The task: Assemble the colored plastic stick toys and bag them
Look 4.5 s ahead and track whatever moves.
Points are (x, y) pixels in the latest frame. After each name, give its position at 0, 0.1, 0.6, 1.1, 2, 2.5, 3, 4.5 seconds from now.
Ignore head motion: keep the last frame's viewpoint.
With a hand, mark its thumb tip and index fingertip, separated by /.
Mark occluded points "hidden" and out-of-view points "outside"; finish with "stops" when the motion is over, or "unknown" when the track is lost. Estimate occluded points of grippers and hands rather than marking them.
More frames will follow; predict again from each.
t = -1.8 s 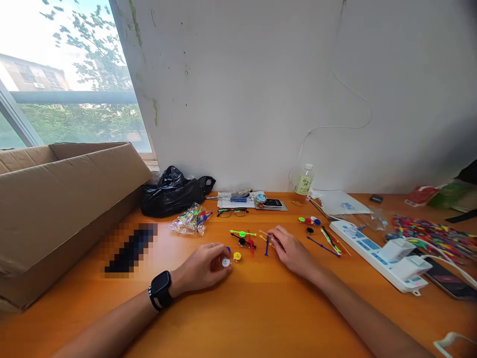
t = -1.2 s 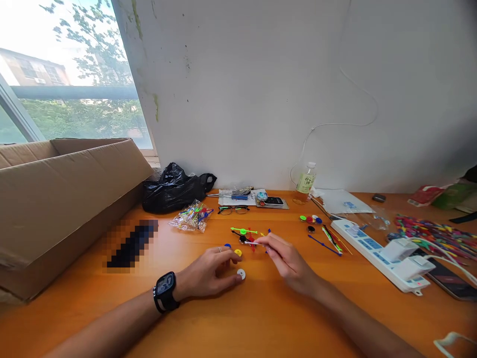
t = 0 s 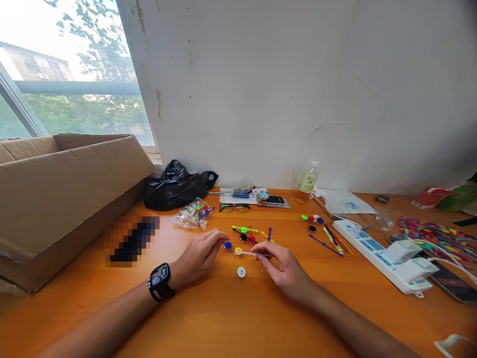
white plastic stick: (252, 254) (250, 254) (242, 267) (238, 269) (238, 269) (235, 269) (238, 269) (240, 269)
left hand: (223, 244)/(226, 249) (228, 251)/(233, 242) (234, 266)/(232, 273) (231, 270)/(228, 276) (239, 274)/(231, 276) (240, 274)/(232, 274) (239, 272)/(235, 275) (241, 277)/(240, 272)
right hand: (258, 255)/(251, 255) (255, 255)/(252, 254) (248, 270)/(243, 272) (246, 272)/(240, 276) (248, 277)/(239, 279) (246, 284)/(245, 287) (247, 282)/(246, 286) (246, 281)/(241, 275)

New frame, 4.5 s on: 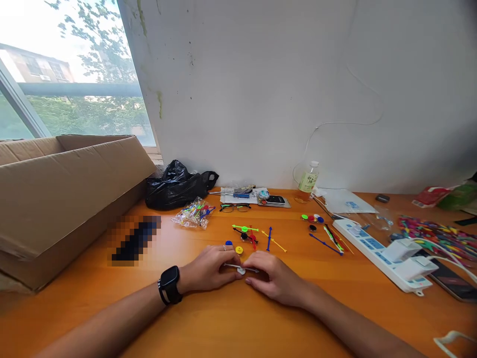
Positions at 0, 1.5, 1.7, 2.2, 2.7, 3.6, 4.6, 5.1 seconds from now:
white plastic disc: (241, 271) (249, 270) (250, 272) (250, 276) (249, 275) (244, 267) (246, 282) (246, 285)
white plastic stick: (241, 267) (243, 265) (244, 267) (242, 272) (242, 268) (244, 262) (241, 279) (241, 283)
left hand: (241, 275)/(241, 270) (247, 281)/(248, 276) (248, 283)/(246, 283) (251, 286)/(238, 292) (251, 289)/(248, 286) (246, 272)/(245, 271) (245, 290)/(253, 275) (245, 292)/(251, 282)
right hand: (247, 279)/(242, 273) (251, 275)/(247, 275) (251, 277)/(247, 276) (250, 282)/(246, 280) (251, 282)/(247, 277) (250, 278)/(243, 270) (248, 295)/(245, 289) (249, 295)/(249, 295)

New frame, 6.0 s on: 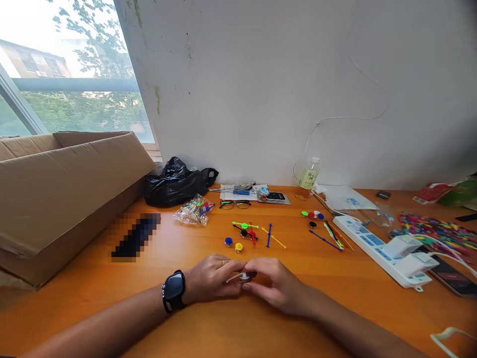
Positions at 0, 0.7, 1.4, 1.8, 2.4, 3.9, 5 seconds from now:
white plastic disc: (244, 277) (249, 262) (249, 262) (248, 263) (247, 267) (232, 237) (224, 226)
white plastic stick: (238, 276) (251, 257) (248, 258) hidden hidden (230, 238) (222, 226)
left hand: (245, 284)/(249, 272) (246, 272)/(243, 243) (245, 270)/(248, 256) (246, 273)/(251, 251) (246, 275)/(254, 260) (237, 242)/(233, 236) (228, 229)/(224, 229)
right hand: (245, 287)/(245, 283) (251, 266)/(245, 260) (253, 266)/(243, 257) (253, 268)/(242, 264) (252, 271)/(242, 271) (281, 245)/(290, 278) (262, 262)/(267, 286)

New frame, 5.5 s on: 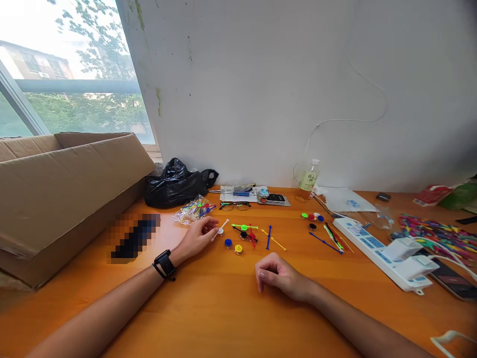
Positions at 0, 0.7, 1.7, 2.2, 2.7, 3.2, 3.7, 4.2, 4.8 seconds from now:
white plastic disc: (221, 231) (221, 232) (220, 232) (220, 232) (228, 232) stops
blue plastic disc: (228, 243) (228, 243) (228, 243) (228, 243) (228, 243) (228, 243) (235, 254) (246, 274) (245, 268)
blue plastic stick: (269, 237) (269, 237) (269, 237) (269, 237) (269, 237) (269, 237) (271, 231) (269, 233) (275, 222)
left hand: (222, 231)/(222, 228) (218, 233)/(224, 236) (211, 230)/(219, 227) (213, 233)/(221, 228) (225, 239)/(222, 244) (225, 245)/(234, 234) (237, 258)/(239, 256) (244, 280)/(253, 275) (242, 271)/(246, 268)
right hand: (258, 274)/(262, 295) (254, 279)/(260, 296) (254, 280)/(258, 297) (252, 281)/(258, 297) (250, 284)/(257, 297) (257, 249)/(265, 262) (271, 234)/(268, 235) (273, 234)/(270, 237) (277, 224)/(276, 225)

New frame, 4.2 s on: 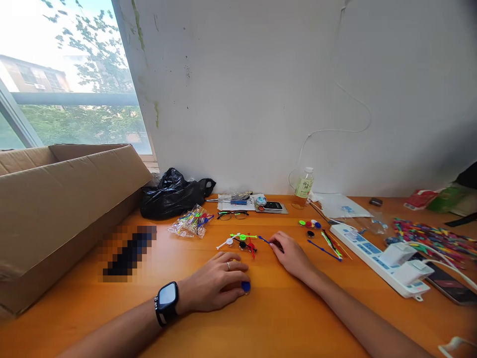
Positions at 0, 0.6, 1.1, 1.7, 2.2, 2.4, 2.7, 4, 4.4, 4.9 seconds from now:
blue plastic stick: (267, 242) (273, 230) (246, 264) (247, 269) (247, 281) stops
left hand: (244, 292)/(253, 287) (242, 283)/(245, 280) (235, 265)/(235, 271) (232, 265)/(225, 278) (238, 276)/(224, 287) (238, 273)/(226, 284) (241, 279)/(243, 276) (239, 283)/(249, 290) (240, 283)/(243, 295) (239, 279)/(250, 280)
right hand: (271, 242)/(269, 246) (274, 233)/(274, 233) (257, 266)/(254, 267) (254, 264)/(255, 266) (248, 279)/(253, 279) (248, 274)/(253, 275) (250, 272)/(254, 271) (255, 285)/(248, 291) (253, 291)/(249, 299) (251, 285)/(249, 286)

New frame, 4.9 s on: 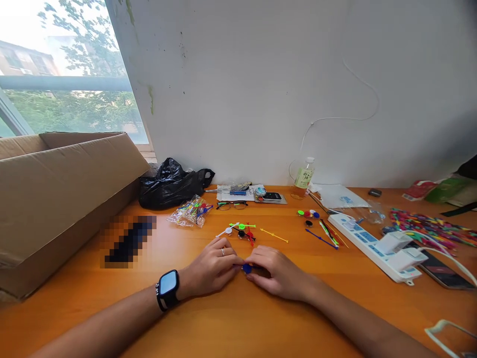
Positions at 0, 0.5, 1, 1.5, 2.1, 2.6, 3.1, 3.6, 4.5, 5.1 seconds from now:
blue plastic disc: (247, 268) (247, 259) (248, 252) (246, 260) (235, 241) (237, 244) (240, 253) (235, 243) (235, 243) (245, 263)
blue plastic stick: (245, 266) (245, 257) (246, 246) (247, 260) (236, 241) (239, 246) (240, 253) (235, 242) (235, 245) (246, 265)
left hand: (238, 266)/(249, 267) (241, 271)/(240, 258) (242, 270)/(239, 256) (249, 267)/(250, 279) (238, 247)/(237, 257) (240, 249)/(239, 262) (241, 255)/(240, 267) (235, 247)/(235, 257) (234, 246)/(234, 255) (245, 264)/(242, 277)
right hand: (250, 272)/(248, 272) (249, 267)/(244, 265) (249, 258)/(244, 251) (248, 268)/(243, 256) (280, 224)/(292, 265) (272, 224)/(274, 254) (267, 229)/(262, 249) (265, 235)/(254, 232) (271, 252)/(276, 258) (258, 244)/(250, 249)

